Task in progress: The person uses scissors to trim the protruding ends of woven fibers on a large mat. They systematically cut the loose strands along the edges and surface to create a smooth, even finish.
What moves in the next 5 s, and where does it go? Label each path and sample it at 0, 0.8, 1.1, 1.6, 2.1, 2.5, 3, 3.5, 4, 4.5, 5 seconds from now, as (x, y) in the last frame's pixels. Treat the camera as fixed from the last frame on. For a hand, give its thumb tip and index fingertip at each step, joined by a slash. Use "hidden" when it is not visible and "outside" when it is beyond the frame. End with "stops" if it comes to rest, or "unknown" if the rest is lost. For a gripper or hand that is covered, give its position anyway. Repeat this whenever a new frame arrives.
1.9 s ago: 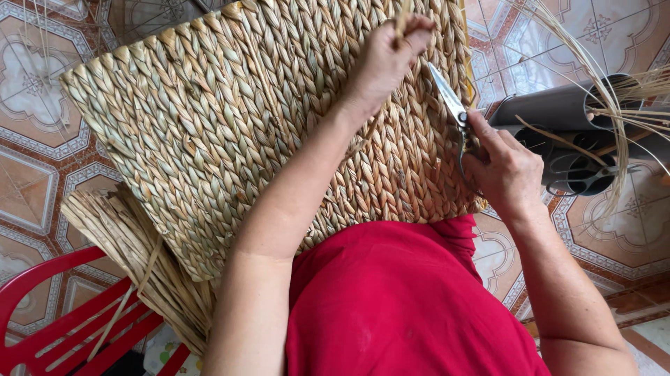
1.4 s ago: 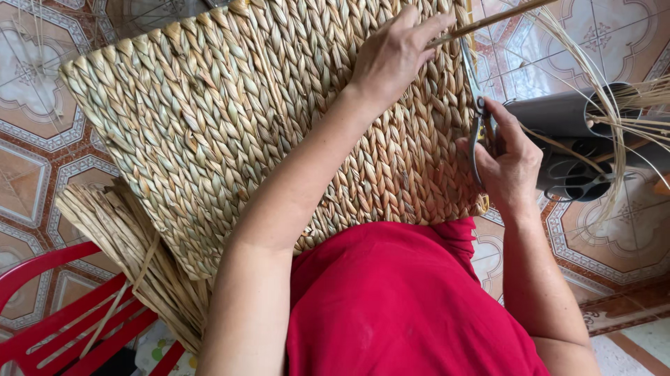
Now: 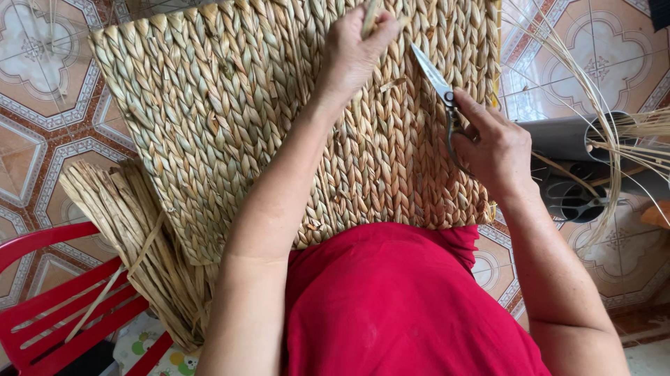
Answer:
metal scissors: (449, 97) (455, 97) (455, 93) (454, 91) (463, 98) (426, 94) (405, 78) (425, 114) (402, 130) (394, 127) (502, 123)
long dried fiber strand: (372, 15) (281, 40) (453, 4) (487, 34) (435, 26) (393, 19) (356, 16) (313, 57) (357, 70) (370, 69) (140, 182)
left hand: (396, 21)/(390, 34) (313, 58)/(319, 51) (424, 19)/(421, 15) (422, 14)/(428, 13) outside (363, 59)/(346, 59) (353, 32)/(347, 42) (319, 80)/(315, 82) (347, 120)/(331, 115) (352, 99)/(337, 109) (108, 95)/(107, 91)
right hand: (452, 139)/(457, 92) (446, 134)/(462, 92) (452, 133)/(465, 91) (453, 133)/(464, 88) (457, 136)/(475, 95) (436, 135)/(437, 89) (415, 120)/(412, 70) (434, 155)/(434, 109) (424, 169)/(410, 123) (412, 165)/(402, 120) (482, 156)/(505, 125)

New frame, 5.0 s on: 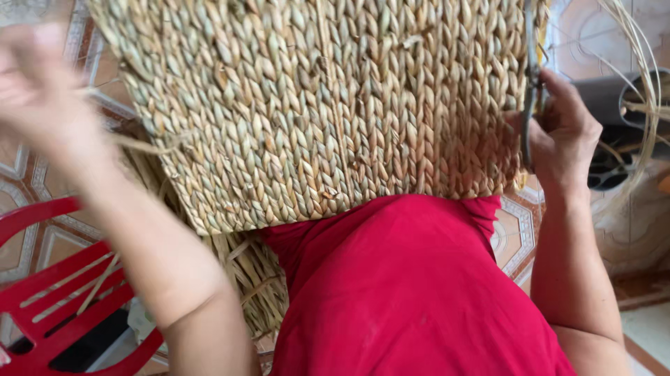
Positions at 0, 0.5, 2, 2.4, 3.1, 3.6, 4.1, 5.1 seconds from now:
metal scissors: (532, 77) (558, 120) (489, 178) (528, 179) (522, 187) (521, 178) (481, 179) (481, 179)
right hand: (507, 115)/(535, 79) (529, 152)/(561, 123) (494, 211)/(498, 174) (505, 204)/(538, 174) (512, 213)/(532, 181) (517, 206)/(527, 172) (495, 206)/(487, 172) (496, 208)/(485, 170)

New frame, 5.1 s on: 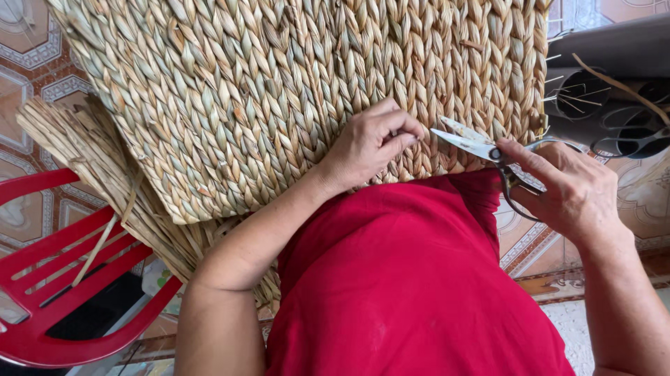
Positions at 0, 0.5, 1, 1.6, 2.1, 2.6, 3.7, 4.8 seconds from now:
metal scissors: (495, 154) (470, 153) (478, 155) (494, 120) (409, 94) (409, 97) (407, 57) (433, 126)
left hand: (417, 139)/(414, 141) (411, 130)/(409, 130) (414, 131)/(414, 130) (333, 66)/(334, 59) (335, 50)/(332, 56) (341, 63)/(331, 66) (337, 17)/(329, 28) (332, 114)/(329, 112)
right hand: (511, 187)/(500, 144) (492, 182)/(476, 141) (499, 183)/(482, 144) (502, 155)/(499, 116) (439, 133)/(412, 85) (439, 139)/(414, 88) (435, 101)/(413, 44) (460, 160)/(432, 119)

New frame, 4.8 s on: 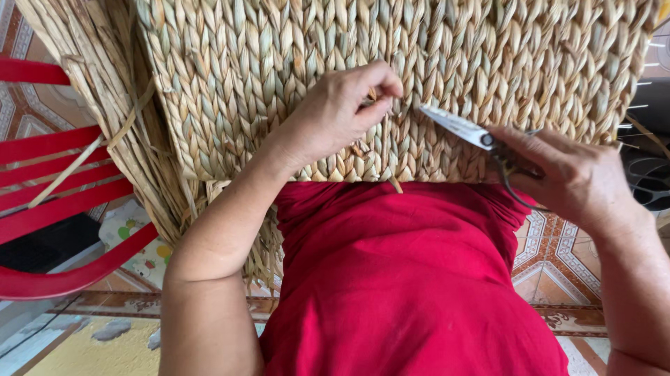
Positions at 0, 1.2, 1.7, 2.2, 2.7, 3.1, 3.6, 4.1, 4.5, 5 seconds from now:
metal scissors: (487, 140) (503, 119) (460, 129) (508, 140) (461, 172) (447, 168) (452, 168) (453, 149) (445, 154) (427, 149)
left hand: (394, 102)/(391, 98) (399, 117)/(388, 109) (398, 105)/(387, 109) (396, 165)/(401, 158) (389, 163)/(378, 159) (391, 162)/(380, 156) (373, 119)/(363, 123) (367, 150)/(363, 136) (360, 133)/(349, 131) (360, 123)/(350, 124)
right hand: (502, 180)/(491, 133) (521, 154)/(514, 106) (488, 169)/(470, 120) (527, 170)/(516, 129) (492, 199)/(462, 156) (481, 199)/(447, 155) (481, 201)/(455, 157) (475, 184)/(459, 135) (468, 193)/(448, 137) (458, 185)/(430, 140)

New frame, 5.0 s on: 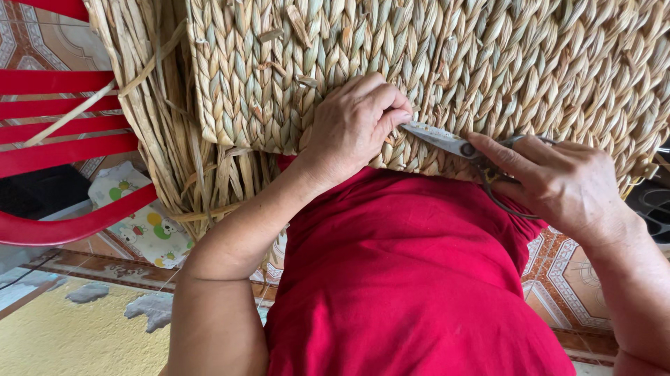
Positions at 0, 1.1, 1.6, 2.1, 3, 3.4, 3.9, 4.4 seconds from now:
metal scissors: (467, 149) (468, 162) (469, 155) (521, 138) (522, 137) (562, 9) outside outside
large woven fiber mat: (440, 39) (440, 39) (440, 39) (485, 7) outside stops
left hand: (407, 111)/(396, 110) (392, 139)/(378, 135) (327, 81)/(317, 80) (244, 54)/(225, 28) (447, 36)/outside outside outside outside
right hand: (491, 192)/(473, 140) (494, 203)/(473, 148) (492, 185)/(480, 138) (537, 173)/(529, 125) (531, 178)/(537, 129) (555, 66)/(583, 2) outside (508, 0)/outside

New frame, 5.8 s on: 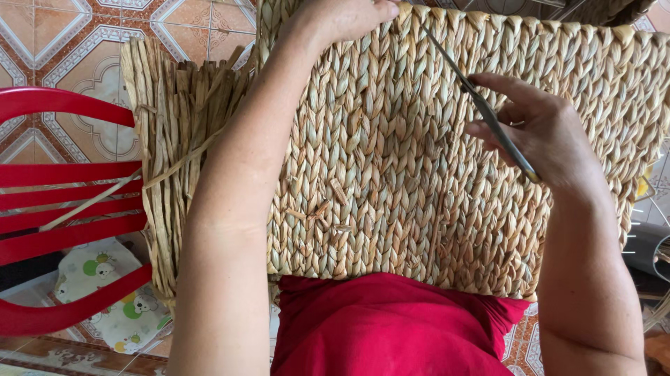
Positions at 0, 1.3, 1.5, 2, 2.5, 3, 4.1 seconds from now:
metal scissors: (471, 91) (444, 82) (442, 82) (470, 133) (439, 128) (434, 122) (442, 112)
left hand: (394, 9)/(383, 13) (398, 22)/(393, 25) (397, 32)/(399, 23) (371, 29)/(370, 30) (391, 59)/(380, 60) (386, 49)/(375, 55) (289, 25)/(282, 45)
right hand: (471, 134)/(471, 87) (473, 89)/(462, 105) (468, 94)/(459, 105) (463, 172)/(476, 133) (447, 163)/(453, 126) (443, 158)/(451, 121) (439, 153)/(452, 110)

